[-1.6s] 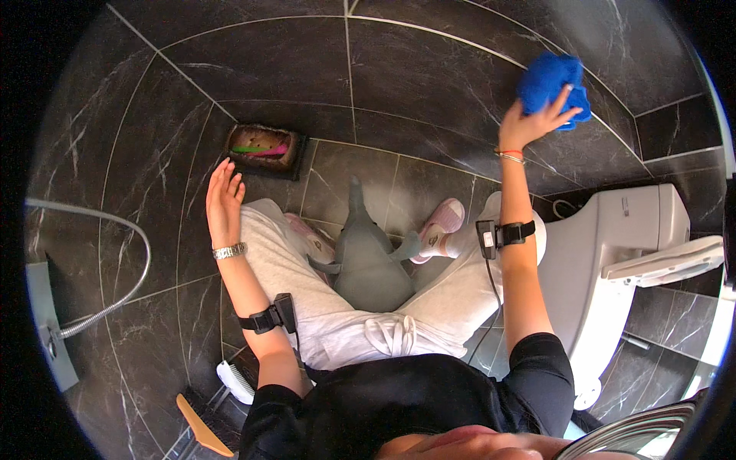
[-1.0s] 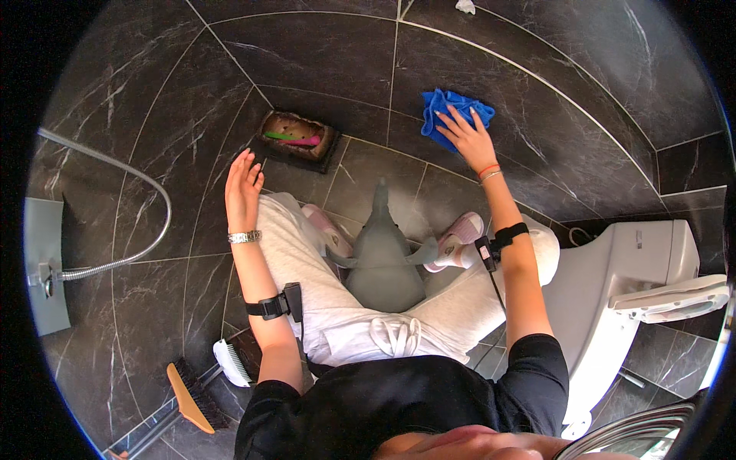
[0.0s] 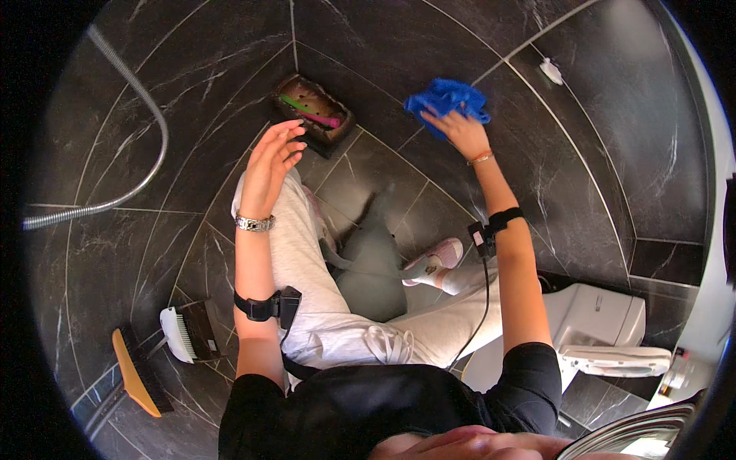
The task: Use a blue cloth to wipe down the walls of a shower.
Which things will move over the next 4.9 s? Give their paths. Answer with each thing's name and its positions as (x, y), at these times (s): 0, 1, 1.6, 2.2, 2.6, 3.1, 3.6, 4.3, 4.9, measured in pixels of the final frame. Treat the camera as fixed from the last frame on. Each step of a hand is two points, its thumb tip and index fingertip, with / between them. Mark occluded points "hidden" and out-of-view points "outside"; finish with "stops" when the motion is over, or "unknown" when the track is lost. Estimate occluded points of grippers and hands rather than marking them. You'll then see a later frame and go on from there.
blue cloth: (446, 105) (556, 146) (497, 205) (605, 194) (563, 139) (603, 180) (638, 185) (647, 80) (653, 243)
left hand: (282, 131)/(295, 120) (291, 124)/(304, 112) (297, 124)/(306, 113) (311, 120)/(321, 113) (301, 123)/(311, 112) (318, 125)/(326, 117) (293, 131)/(304, 122) (317, 134)/(327, 128) (322, 129)/(331, 125)
right hand: (451, 124)/(428, 111) (547, 175)/(537, 163) (500, 219)/(498, 218) (585, 198)/(611, 196) (538, 142)/(561, 121) (589, 190)/(612, 180) (650, 174)/(658, 198) (646, 86)/(644, 60) (670, 230)/(672, 234)

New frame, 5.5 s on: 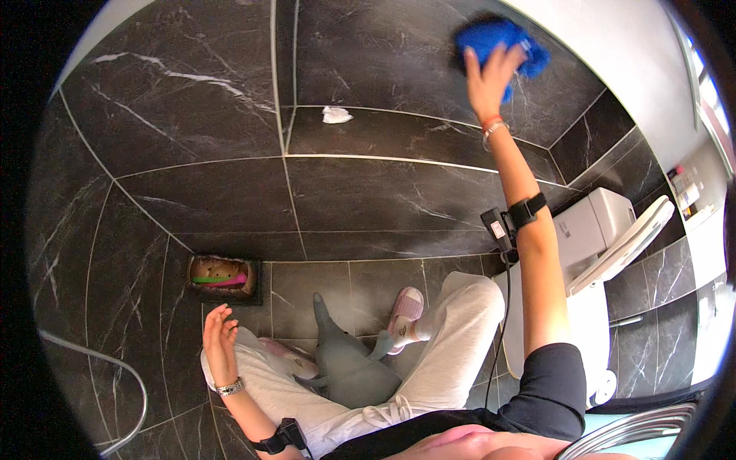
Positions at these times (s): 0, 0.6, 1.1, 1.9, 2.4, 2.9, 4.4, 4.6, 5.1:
blue cloth: (500, 49) (383, 10) (544, 74) (480, 113) (339, 80) (480, 59) (443, 74) (514, 100) (537, 131)
small crumpled white scrap: (336, 115) (336, 115) (336, 115) (336, 115) (305, 117) stops
left hand: (216, 314)/(222, 305) (210, 322)/(215, 311) (218, 310)/(223, 301) (227, 309)/(233, 299) (215, 324)/(220, 313) (220, 310)/(225, 300) (208, 314)/(211, 300) (211, 311)/(214, 299) (230, 307)/(231, 298)
right hand: (467, 52)/(504, 39) (379, 37)/outside (524, 88)/(546, 66) (468, 126)/(482, 101) (315, 85)/(303, 75) (481, 71)/(475, 41) (444, 80)/(435, 62) (517, 108)/(521, 85) (531, 137)/(534, 115)

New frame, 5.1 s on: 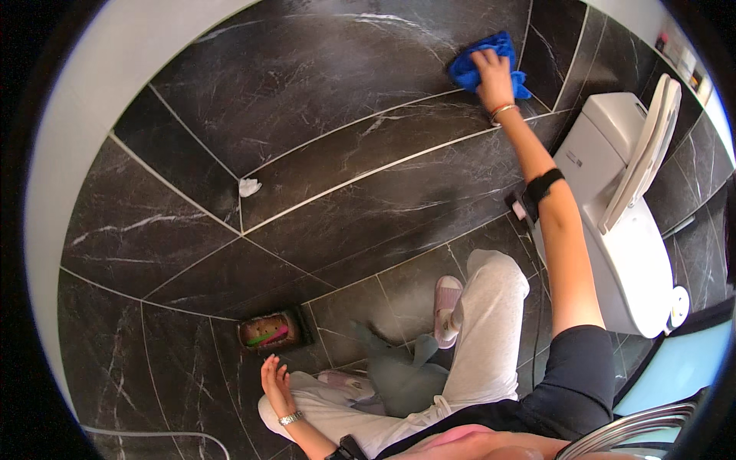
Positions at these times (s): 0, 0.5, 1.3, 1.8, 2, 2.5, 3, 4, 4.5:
blue cloth: (486, 66) (290, 175) (290, 192) (353, 180) (403, 159) (354, 212) (376, 224) (371, 300) (356, 304)
left hand: (270, 363)/(270, 355) (272, 358)/(273, 349) (273, 363)/(274, 354) (269, 376)/(270, 367) (266, 381)/(267, 373) (240, 383)/(237, 370) (232, 418)/(226, 408) (341, 343)/(333, 326) (310, 340)/(297, 325)
right hand: (485, 76)/(473, 51) (294, 199)/(270, 180) (298, 212)/(283, 172) (391, 185)/(371, 156) (417, 180)/(423, 143) (383, 224)/(356, 212) (415, 194)/(389, 173) (388, 247)/(395, 213) (385, 261)/(374, 261)

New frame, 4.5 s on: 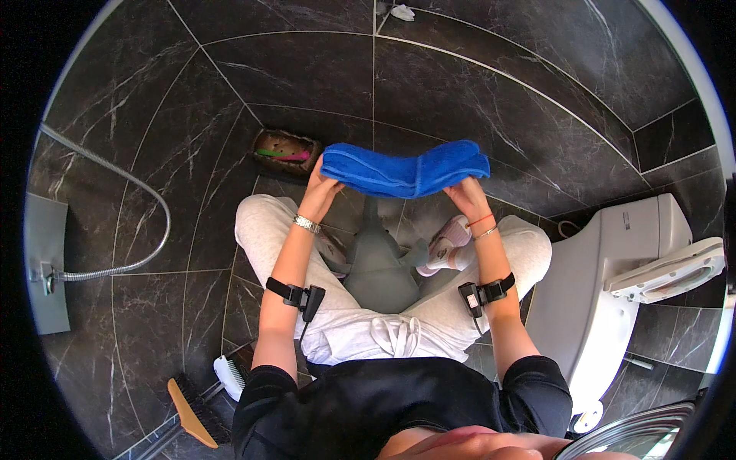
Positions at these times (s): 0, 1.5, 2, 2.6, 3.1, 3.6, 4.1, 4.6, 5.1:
blue cloth: (405, 171) (377, 193) (380, 186) (394, 172) (378, 166) (379, 166) (385, 171) (386, 171) (384, 180)
left hand: (343, 170)/(340, 150) (346, 162)/(358, 160) (345, 161)/(362, 155) (363, 152)/(382, 150) (350, 145)/(370, 137) (348, 142)/(365, 135) (357, 145)/(375, 141) (346, 134)/(350, 147) (356, 146)/(371, 155)
right hand: (453, 158)/(442, 152) (397, 208)/(395, 187) (396, 192)/(404, 158) (420, 152)/(417, 145) (404, 165)/(410, 147) (409, 164)/(413, 158) (396, 175)/(410, 156) (441, 157)/(432, 149) (427, 159)/(422, 165)

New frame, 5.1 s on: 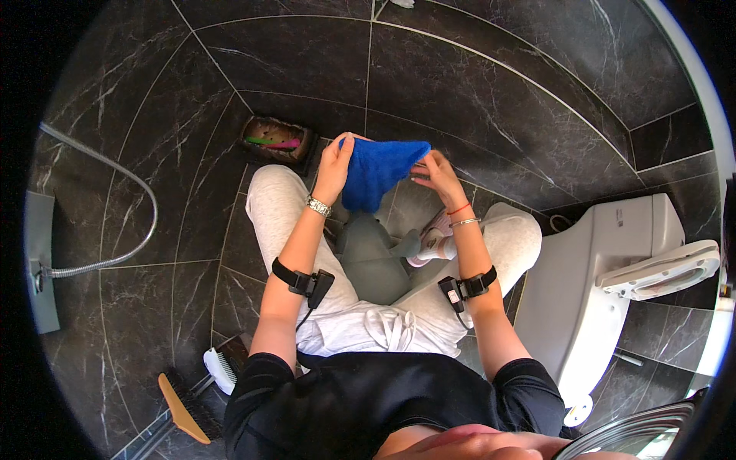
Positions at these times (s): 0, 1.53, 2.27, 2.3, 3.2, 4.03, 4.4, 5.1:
blue cloth: (378, 168) (417, 170) (408, 155) (409, 152) (409, 151) (411, 163) (384, 168) (422, 157)
left hand: (351, 132)/(366, 142) (376, 145)/(393, 166) (361, 131)/(375, 132) (361, 130)/(375, 131) (367, 136)/(362, 124) (370, 141)/(360, 142) (376, 146)/(371, 156) (410, 198)/(407, 162)
right hand: (422, 148)/(417, 154) (443, 136)/(449, 138) (454, 133)/(457, 135) (455, 133)/(458, 134) (463, 134)/(467, 135) (459, 136)/(462, 138) (404, 153)/(411, 155) (444, 145)/(464, 131)

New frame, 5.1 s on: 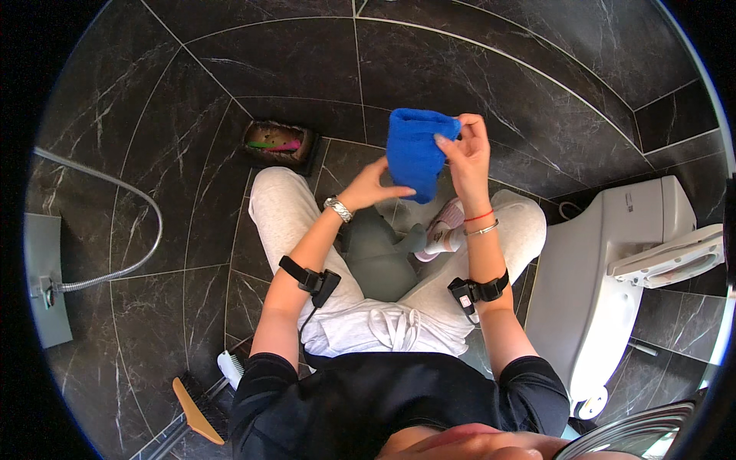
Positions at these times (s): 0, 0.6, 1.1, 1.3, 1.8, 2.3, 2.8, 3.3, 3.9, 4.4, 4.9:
blue cloth: (419, 149) (406, 196) (386, 183) (388, 192) (578, 86) (531, 54) (423, 37) (521, 61) (525, 64) (500, 103) (488, 128)
left hand: (411, 192)/(406, 156) (406, 192)/(410, 174) (381, 164)/(379, 156) (375, 167)/(380, 160) (330, 147)/(336, 141) (331, 153)/(340, 151) (332, 155)/(341, 151) (315, 162)/(322, 157) (325, 157)/(334, 153) (305, 171)/(311, 167) (316, 168)/(321, 166)
right hand: (437, 136)/(458, 120) (438, 163)/(450, 126) (393, 181)/(398, 155) (385, 191)/(381, 182) (567, 62)/(606, 69) (508, 33)/(509, 11) (390, 29)/outside (503, 49)/(509, 18) (506, 47)/(517, 28) (484, 110)/(468, 101) (483, 137)/(460, 131)

